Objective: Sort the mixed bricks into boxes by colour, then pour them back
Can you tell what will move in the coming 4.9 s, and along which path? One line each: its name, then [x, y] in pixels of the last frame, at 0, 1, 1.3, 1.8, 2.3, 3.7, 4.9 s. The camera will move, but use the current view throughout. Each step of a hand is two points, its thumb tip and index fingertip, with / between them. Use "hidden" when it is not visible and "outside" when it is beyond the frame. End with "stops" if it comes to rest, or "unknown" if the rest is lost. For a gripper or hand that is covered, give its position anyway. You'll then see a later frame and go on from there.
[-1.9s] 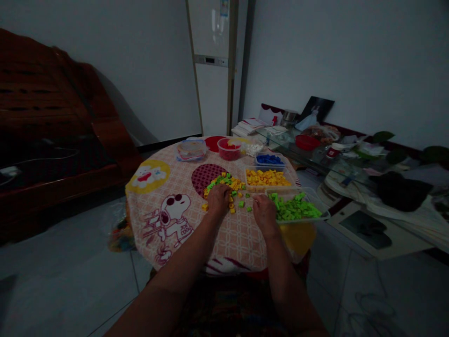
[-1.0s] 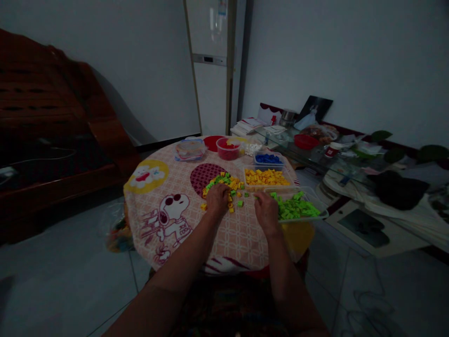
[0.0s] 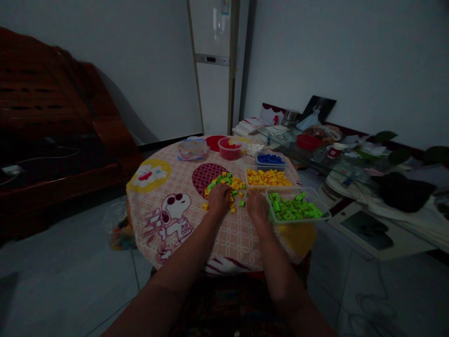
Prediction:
small green brick: [248, 196] [261, 194] [271, 197] hidden hidden hidden hidden
small green brick: [242, 203] [242, 203] [242, 203] [240, 205] [255, 196] hidden hidden
right hand: [251, 198]/[247, 194] [261, 198]/[257, 194] [270, 198]/[267, 193] [242, 206]/[237, 201] [256, 199]/[250, 195] [237, 197]/[234, 198] [249, 200]/[246, 200]

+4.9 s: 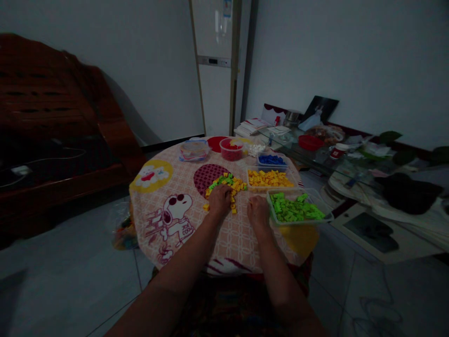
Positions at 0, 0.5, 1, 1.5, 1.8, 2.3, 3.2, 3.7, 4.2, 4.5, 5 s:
left hand: [228, 192]/[233, 191] [228, 192]/[233, 191] [228, 192]/[233, 190] [235, 193]/[236, 193] [236, 193]/[237, 193] [237, 193]/[237, 191] [233, 183]/[237, 179] [235, 199]/[237, 199] [238, 204]/[241, 199] [237, 204]/[241, 193] [240, 202]/[242, 195]
right hand: [250, 201]/[247, 201] [251, 202]/[246, 201] [260, 186]/[257, 175] [250, 201]/[245, 199] [250, 205]/[246, 203] [252, 204]/[247, 202] [250, 201]/[245, 199] [251, 202]/[246, 200] [250, 202]/[245, 200] [243, 206]/[240, 199] [243, 205]/[240, 199]

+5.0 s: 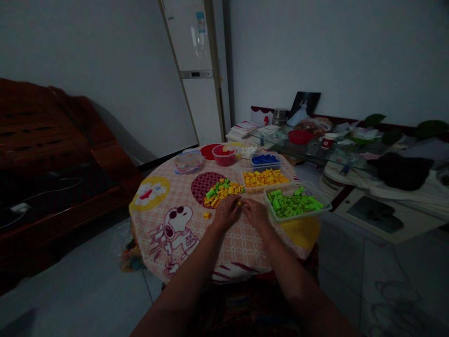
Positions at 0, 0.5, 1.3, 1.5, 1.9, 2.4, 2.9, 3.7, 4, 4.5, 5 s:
left hand: [239, 206]/[240, 198] [238, 204]/[240, 198] [247, 183]/[252, 171] [238, 186]/[242, 181] [239, 207]/[239, 210] [246, 186]/[249, 183] [232, 179]/[235, 172] [229, 199]/[231, 197] [223, 197]/[227, 193] [230, 200]/[230, 197] [243, 181]/[244, 172]

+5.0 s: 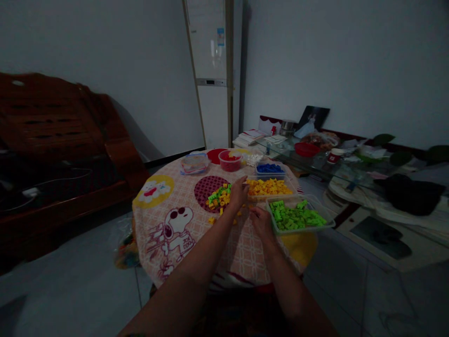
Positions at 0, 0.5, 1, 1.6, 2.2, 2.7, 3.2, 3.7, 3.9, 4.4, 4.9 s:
left hand: [246, 188]/[249, 179] [239, 206]/[244, 202] [240, 198]/[242, 195] [237, 195]/[241, 191] [248, 206]/[252, 205] [247, 187]/[251, 178] [213, 215]/[210, 211] [228, 214]/[231, 206] [230, 209]/[233, 201] stops
right hand: [251, 213]/[247, 212] [251, 214]/[246, 212] [251, 213]/[246, 213] [250, 213]/[246, 212] [252, 215]/[248, 216] [251, 215]/[248, 216] [252, 216]/[248, 215] [252, 216]/[248, 216] [253, 216]/[248, 216] [243, 210]/[240, 209] [238, 210]/[239, 209]

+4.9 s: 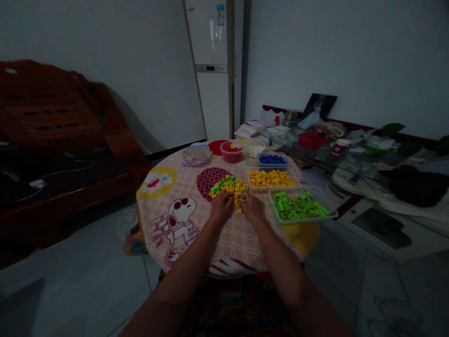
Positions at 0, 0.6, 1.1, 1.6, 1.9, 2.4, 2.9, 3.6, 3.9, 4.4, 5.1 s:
left hand: [230, 200]/[234, 195] [231, 200]/[234, 195] [231, 200]/[234, 195] [233, 193]/[234, 192] [247, 185]/[249, 182] [231, 189]/[234, 183] [237, 198]/[236, 193] [247, 182]/[249, 174] [237, 184]/[241, 176] [239, 197]/[238, 193] [240, 186]/[242, 184]
right hand: [241, 201]/[241, 199] [247, 198]/[247, 195] [262, 193]/[260, 192] [250, 201]/[247, 202] stops

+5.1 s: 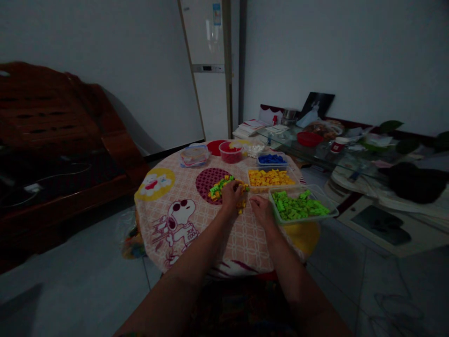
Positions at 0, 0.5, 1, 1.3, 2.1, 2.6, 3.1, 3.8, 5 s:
small yellow brick: hidden hidden hidden hidden hidden [243, 204] [243, 204] [260, 184] hidden
left hand: [240, 187]/[242, 184] [238, 187]/[241, 183] [242, 195]/[243, 194] [242, 195]/[242, 197] [244, 182]/[247, 177] [226, 191]/[229, 187] [235, 198]/[238, 197] stops
right hand: [251, 202]/[248, 203] [251, 201]/[248, 203] [251, 202]/[248, 203] [252, 202]/[248, 203] [251, 202]/[247, 203] [249, 204]/[245, 202] [245, 208]/[244, 205] [256, 185]/[254, 180] [245, 200]/[243, 199]

